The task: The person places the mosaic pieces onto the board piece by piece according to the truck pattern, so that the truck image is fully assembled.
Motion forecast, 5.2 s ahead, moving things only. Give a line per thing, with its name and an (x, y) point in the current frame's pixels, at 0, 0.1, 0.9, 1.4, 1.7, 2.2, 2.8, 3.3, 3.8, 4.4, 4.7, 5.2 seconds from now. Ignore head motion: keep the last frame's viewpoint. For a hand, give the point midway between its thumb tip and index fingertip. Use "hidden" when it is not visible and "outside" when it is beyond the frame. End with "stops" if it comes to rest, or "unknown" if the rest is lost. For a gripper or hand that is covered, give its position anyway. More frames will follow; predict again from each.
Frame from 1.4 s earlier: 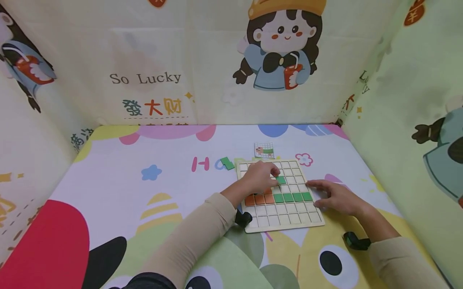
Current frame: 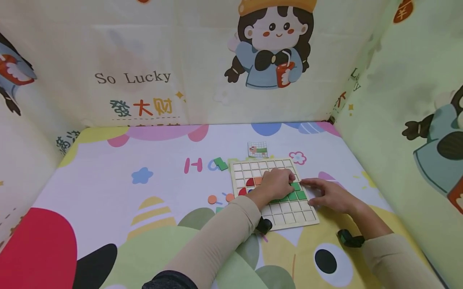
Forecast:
left hand: (296, 185) (295, 185) (297, 186) (298, 185) (297, 185) (291, 177) (254, 170) (229, 165) (212, 165) (211, 161) (214, 161) (215, 161)

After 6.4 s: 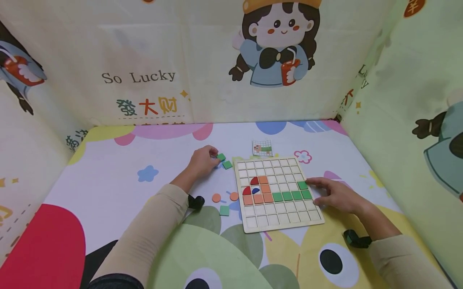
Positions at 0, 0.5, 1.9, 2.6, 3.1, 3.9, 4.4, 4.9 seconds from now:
green square tile: (221, 157) (233, 159) (277, 175) (289, 184) (293, 186) stops
left hand: (218, 157) (230, 159) (277, 175) (289, 183) (293, 186) (294, 186) (290, 177) (268, 173)

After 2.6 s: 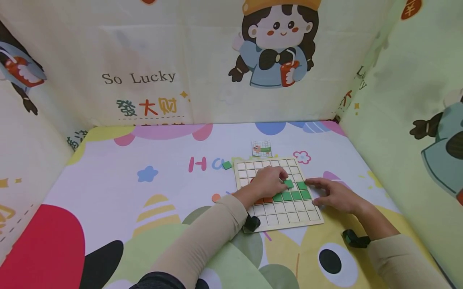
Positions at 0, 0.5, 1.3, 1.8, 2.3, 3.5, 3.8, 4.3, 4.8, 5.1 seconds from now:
left hand: (288, 183) (292, 186) (293, 186) (290, 178) (268, 173) (222, 164) stops

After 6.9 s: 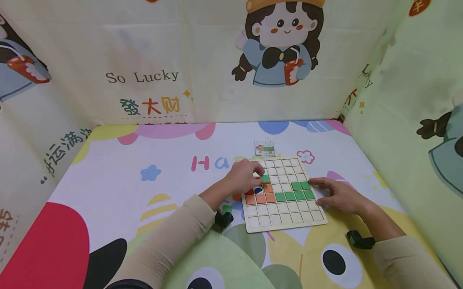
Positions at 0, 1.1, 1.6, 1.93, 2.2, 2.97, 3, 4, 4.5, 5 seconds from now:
green square tile: (265, 179) (285, 185) stops
left hand: (264, 180) (284, 185) (285, 185) (285, 186) (286, 186) (288, 188) (288, 188) (265, 185) (242, 189) (228, 202)

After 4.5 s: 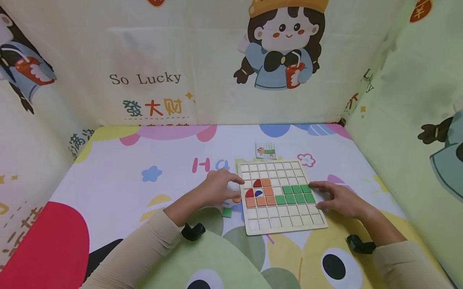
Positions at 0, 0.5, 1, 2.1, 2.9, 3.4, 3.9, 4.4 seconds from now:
green square tile: (227, 213) (227, 213) (227, 213) (227, 212) (239, 208) (249, 202) (260, 196) (270, 192)
left hand: (243, 191) (228, 204) (227, 213) (225, 214) (238, 210) (248, 204) (260, 200) (269, 194)

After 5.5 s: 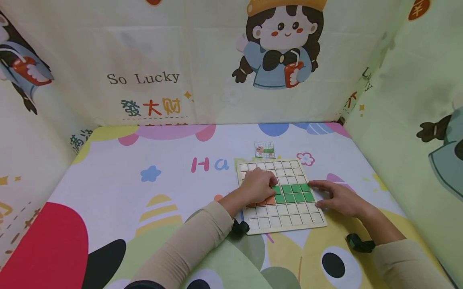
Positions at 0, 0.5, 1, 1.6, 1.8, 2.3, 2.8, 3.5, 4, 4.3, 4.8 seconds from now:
orange round piece: (236, 198) (236, 198) (236, 198) (236, 198) (236, 198) (236, 198) (236, 198) (237, 197) (236, 195) (246, 195) (266, 199)
left hand: (277, 189) (278, 189) (279, 188) (267, 182) (259, 182) (242, 185) (239, 197) (238, 200) (239, 196) (248, 196) (271, 202)

